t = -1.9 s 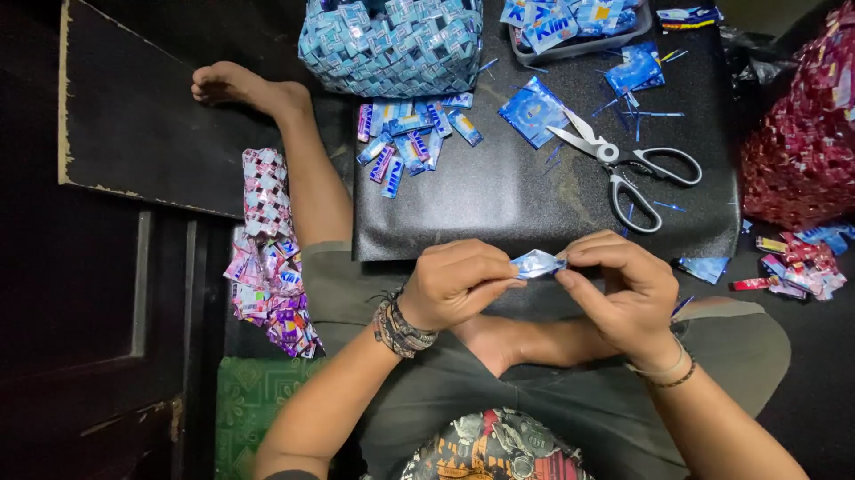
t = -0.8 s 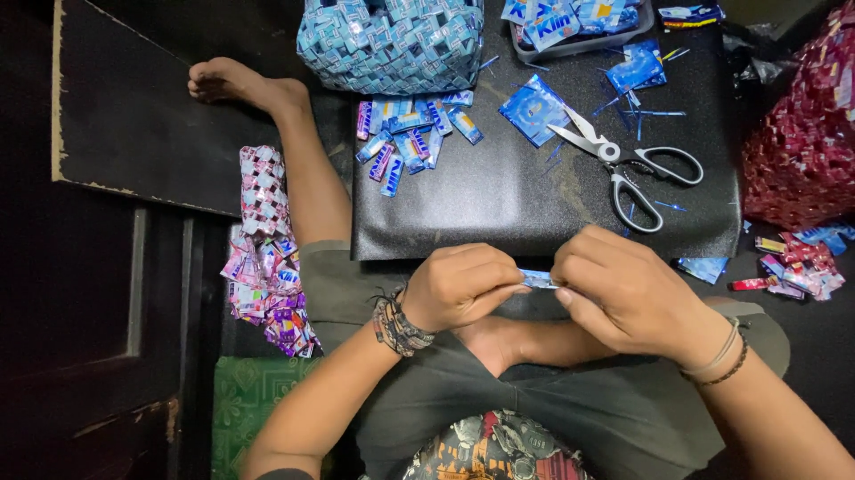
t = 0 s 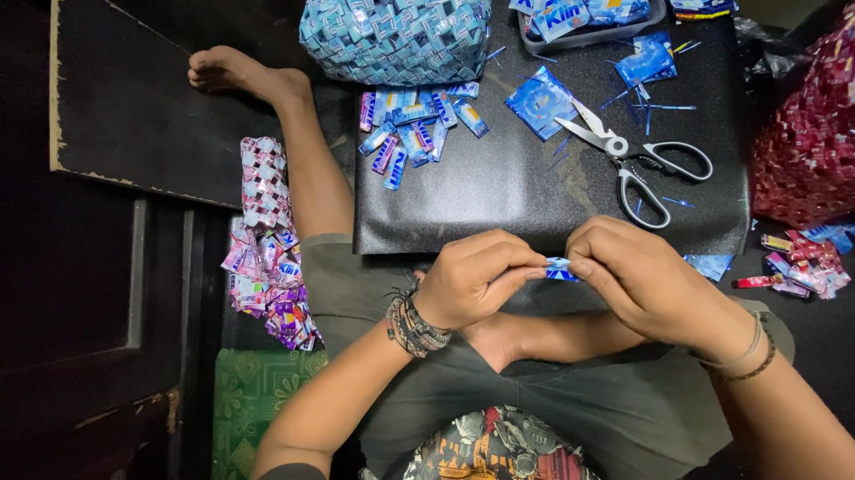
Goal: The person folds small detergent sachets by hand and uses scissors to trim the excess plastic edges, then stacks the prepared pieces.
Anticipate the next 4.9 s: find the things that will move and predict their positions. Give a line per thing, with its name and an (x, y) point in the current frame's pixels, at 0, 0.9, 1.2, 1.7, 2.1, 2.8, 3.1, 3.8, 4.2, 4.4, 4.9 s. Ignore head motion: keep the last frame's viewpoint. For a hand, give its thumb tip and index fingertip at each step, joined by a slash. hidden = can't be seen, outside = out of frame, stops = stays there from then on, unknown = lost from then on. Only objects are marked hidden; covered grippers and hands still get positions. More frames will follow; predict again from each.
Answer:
small blue detergent sachet: (558, 268) (547, 259) (537, 255) (536, 249) (546, 243) (553, 243) (549, 245) (550, 234) (552, 227) (554, 224) (551, 231)
left hand: (536, 273)/(541, 264) (539, 264)/(524, 257) (531, 257)/(516, 252) (535, 261)/(516, 248) (534, 251)/(528, 244) (533, 249)/(538, 242) (537, 248)/(527, 244) (538, 232)/(539, 205) (535, 232)/(528, 207) (538, 229)/(528, 205) (539, 241)/(545, 215)
right hand: (580, 266)/(578, 269) (570, 255)/(565, 256) (555, 261)/(553, 252) (556, 248)/(559, 248) (564, 249)/(570, 240) (573, 249)/(572, 242) (578, 247)/(574, 249) (557, 235)/(551, 219) (565, 225)/(567, 206) (561, 226)/(566, 202) (576, 243)/(579, 232)

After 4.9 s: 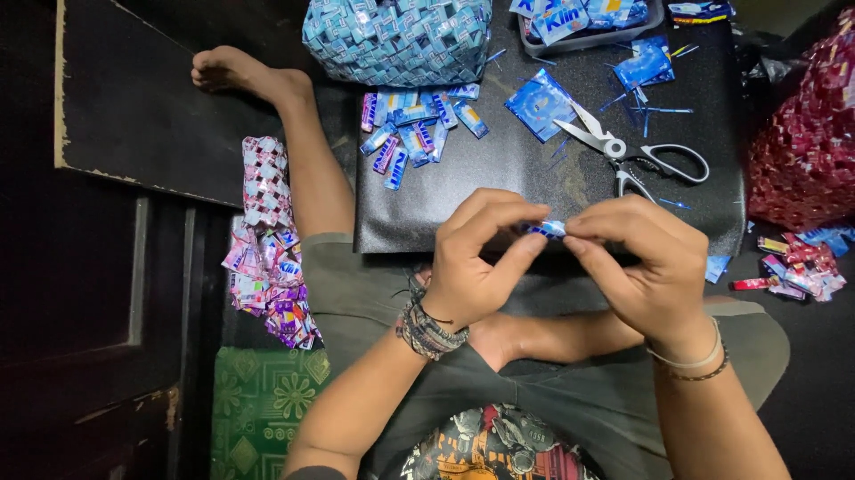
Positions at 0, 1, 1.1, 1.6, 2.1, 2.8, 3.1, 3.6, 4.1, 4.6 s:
left hand: (536, 239)/(542, 214) (539, 224)/(542, 219) (538, 224)/(541, 220) (539, 234)/(527, 231) (527, 241)/(512, 240) (537, 237)/(543, 232) (529, 223)/(534, 221) (526, 230)/(521, 225) (531, 224)/(532, 207) (532, 217)/(536, 223)
right hand: (572, 241)/(575, 230) (561, 226)/(564, 208) (555, 224)/(557, 216) (570, 219)/(567, 223) (560, 241)/(559, 235) (571, 233)/(564, 217) (550, 236)/(552, 232) (578, 217)/(558, 202) (558, 213)/(564, 196) (550, 213)/(548, 202)

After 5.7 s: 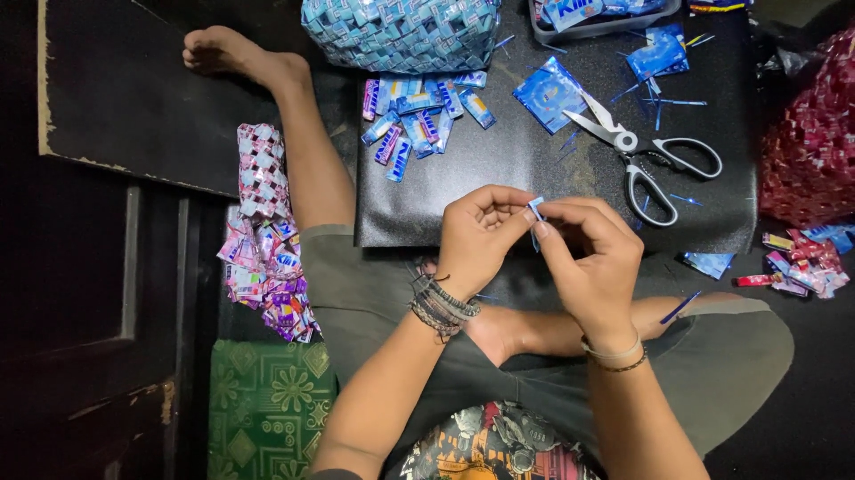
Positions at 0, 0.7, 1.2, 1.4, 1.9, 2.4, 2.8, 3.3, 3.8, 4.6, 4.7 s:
small blue detergent sachet: (537, 212) (531, 218) (542, 238) (540, 233) (542, 229) (538, 221) (522, 217) (521, 208) (512, 206) (509, 181) (502, 168)
left hand: (532, 216)/(530, 199) (533, 217)/(534, 185) (521, 234)/(518, 224) (518, 233)/(516, 225) (529, 230)/(532, 207) (516, 222)/(521, 213) (507, 212)/(512, 213) (512, 218)/(509, 207) (511, 216)/(509, 197) (508, 187)/(505, 177) (505, 176)/(502, 168)
right hand: (538, 222)/(540, 210) (546, 228)/(546, 218) (557, 251)/(552, 224) (547, 252)/(553, 225) (544, 236)/(543, 224) (560, 215)/(547, 215) (536, 210)/(538, 224) (534, 208)/(534, 220) (528, 216)/(534, 206) (521, 195)/(525, 188) (513, 184)/(519, 176)

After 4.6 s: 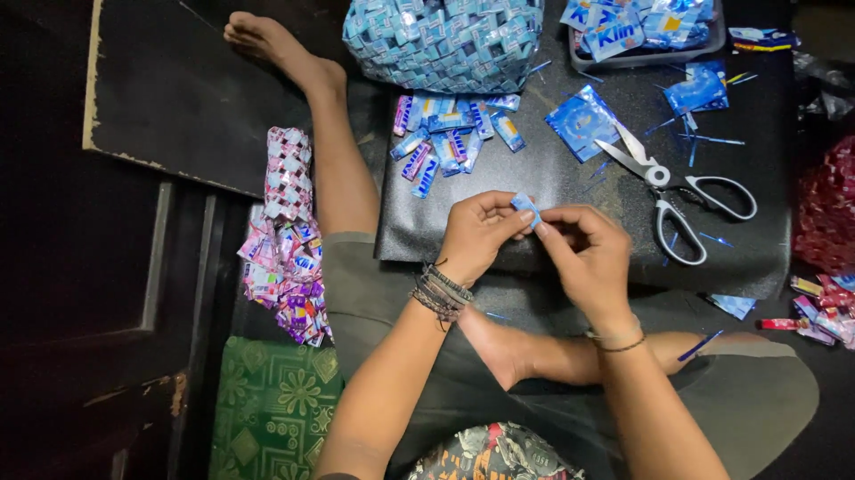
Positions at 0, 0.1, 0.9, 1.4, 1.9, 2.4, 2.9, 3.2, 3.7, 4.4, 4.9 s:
left hand: (525, 215)/(523, 204) (523, 204)/(519, 195) (518, 194)/(520, 200) (517, 193)/(520, 202) (521, 210)/(526, 214) (521, 208)/(524, 211) (520, 209)/(527, 214) (523, 212)/(528, 218) (522, 212)/(528, 220) (524, 213)/(529, 222) (522, 205)/(528, 209)
right hand: (538, 225)/(543, 218) (532, 214)/(538, 207) (531, 211)/(531, 203) (535, 208)/(535, 198) (542, 211)/(540, 203) (545, 201)/(540, 203) (545, 203)/(542, 200) (547, 212)/(541, 206) (540, 212)/(542, 209) (538, 213)/(543, 213) (543, 215)/(540, 217)

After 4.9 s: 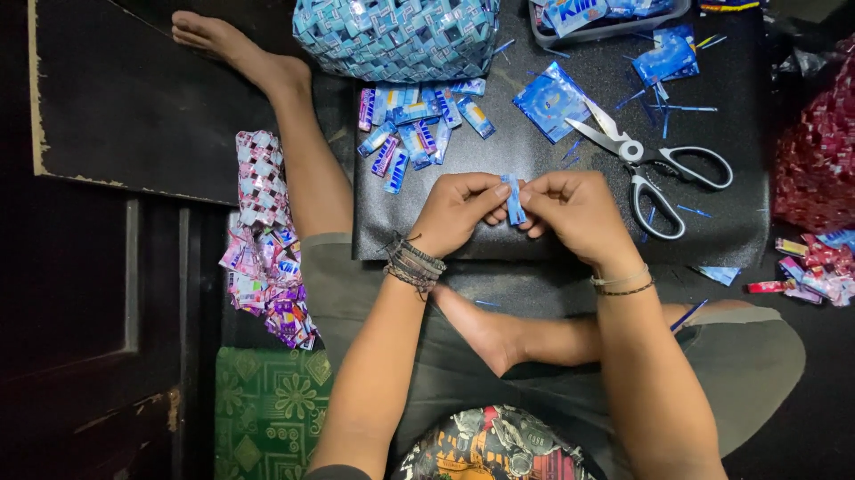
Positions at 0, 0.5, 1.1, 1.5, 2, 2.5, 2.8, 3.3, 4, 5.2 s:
small blue detergent sachet: (513, 200) (513, 195) (511, 188) (524, 206) (524, 216) (523, 215) (522, 214) (512, 204) (526, 199) (521, 195)
left hand: (504, 189)/(511, 193) (505, 182)/(509, 189) (504, 181)/(508, 179) (510, 207)/(518, 196) (509, 216)/(508, 216) (510, 214)/(515, 212) (503, 210)/(513, 203) (512, 209)/(517, 199) (501, 194)/(507, 192) (496, 194)/(504, 198)
right hand: (526, 199)/(523, 201) (531, 189)/(524, 193) (522, 199)/(523, 187) (531, 210)/(532, 198) (538, 226)/(541, 223) (534, 223)/(533, 214) (543, 222)/(539, 214) (531, 215)/(531, 213) (550, 188)/(538, 196) (542, 180)/(541, 212)

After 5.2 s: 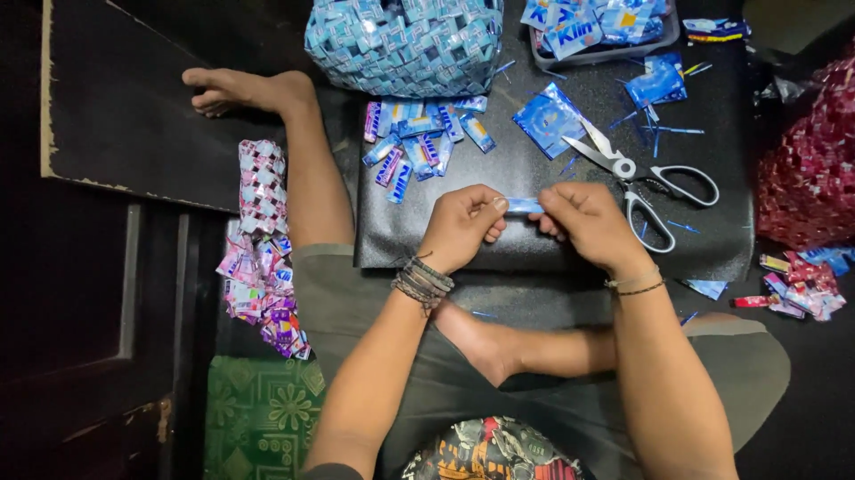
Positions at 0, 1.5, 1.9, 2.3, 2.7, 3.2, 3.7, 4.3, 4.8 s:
small blue detergent sachet: (524, 205) (522, 221) (523, 214) (521, 186) (526, 182) (527, 198) (514, 193) stops
left hand: (500, 204)/(507, 208) (505, 218)/(512, 221) (503, 211)/(507, 218) (499, 195)/(505, 179) (523, 222)/(531, 193) (504, 183)/(504, 188) (480, 172)/(505, 186) (488, 182)/(491, 203) (489, 188)/(498, 177)
right hand: (545, 191)/(543, 222) (530, 213)/(538, 231) (537, 203)/(543, 229) (538, 202)/(540, 196) (543, 190)/(526, 187) (554, 184)/(535, 168) (537, 187)/(533, 200) (520, 192)/(521, 201) (523, 200)/(519, 186)

